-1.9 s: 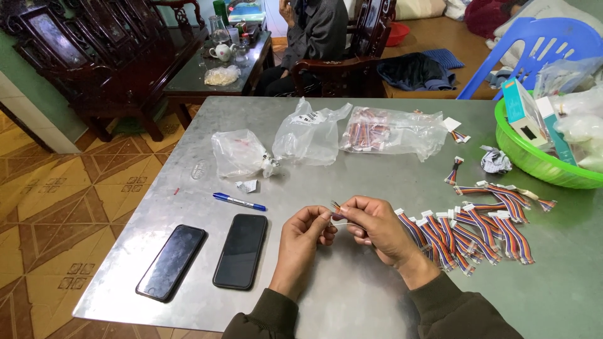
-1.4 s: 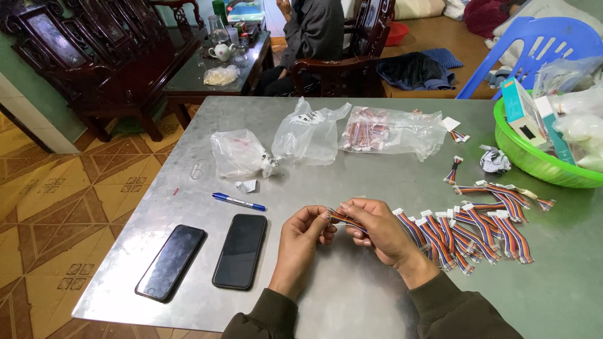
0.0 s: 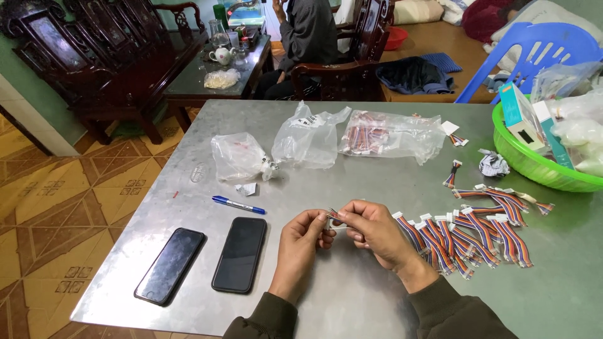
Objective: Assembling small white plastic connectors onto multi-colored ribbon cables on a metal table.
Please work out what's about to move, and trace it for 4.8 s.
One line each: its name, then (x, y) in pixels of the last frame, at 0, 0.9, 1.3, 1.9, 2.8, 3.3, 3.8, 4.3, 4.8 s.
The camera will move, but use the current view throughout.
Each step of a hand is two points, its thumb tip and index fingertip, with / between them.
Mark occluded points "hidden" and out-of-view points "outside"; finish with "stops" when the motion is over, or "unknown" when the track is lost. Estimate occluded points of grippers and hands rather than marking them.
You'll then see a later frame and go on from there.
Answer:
left hand: (324, 214)/(332, 217) (324, 214)/(332, 219) (324, 215)/(333, 218) (326, 222)/(334, 221) (330, 218)/(334, 222) (332, 219)/(335, 221) (338, 231)/(336, 218) stops
right hand: (338, 212)/(340, 224) (336, 217)/(341, 226) (339, 212)/(340, 223) (340, 211)/(344, 223) (338, 224)/(339, 226) (339, 221)/(341, 224) (341, 221)/(345, 225) (351, 225)/(348, 226) (352, 226)/(349, 228)

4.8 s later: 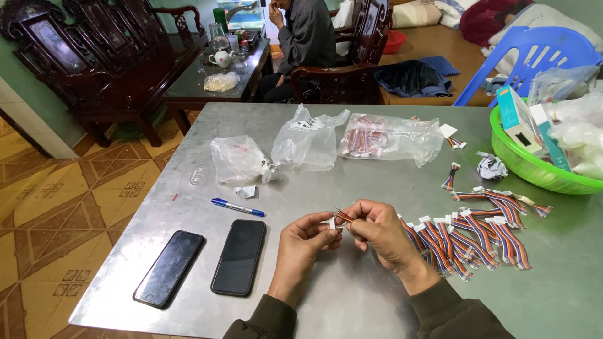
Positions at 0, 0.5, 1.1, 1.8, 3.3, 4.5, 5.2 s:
right hand: (351, 228)/(348, 230) (351, 227)/(349, 230) (345, 222)/(347, 229) (341, 224)/(341, 229) (340, 221)/(343, 227) (347, 223)/(347, 227) (349, 225)/(347, 227)

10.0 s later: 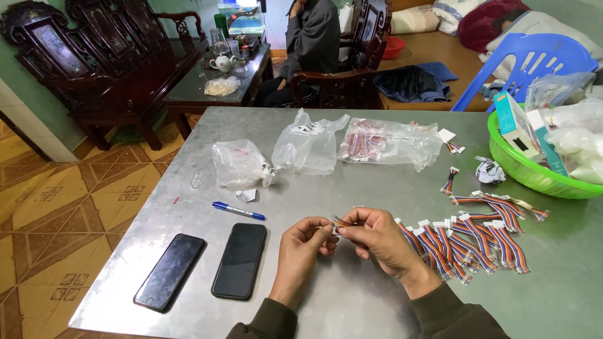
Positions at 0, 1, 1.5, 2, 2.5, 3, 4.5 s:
multi-colored ribbon cable: (344, 225) (344, 225) (344, 224) (343, 224) (342, 225) (351, 239) (343, 226)

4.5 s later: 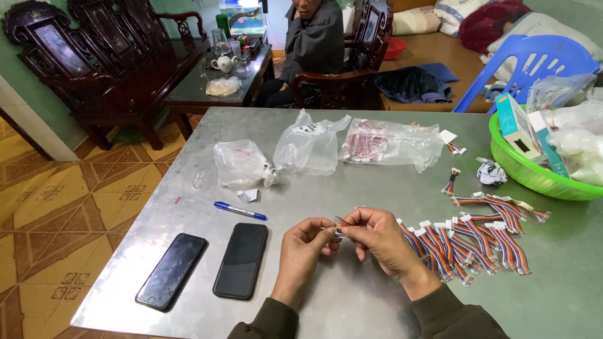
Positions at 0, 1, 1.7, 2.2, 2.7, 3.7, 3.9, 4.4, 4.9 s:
multi-colored ribbon cable: (344, 226) (345, 225) (344, 225) (343, 226) (343, 226) (354, 238) (344, 232) (340, 228) (341, 226)

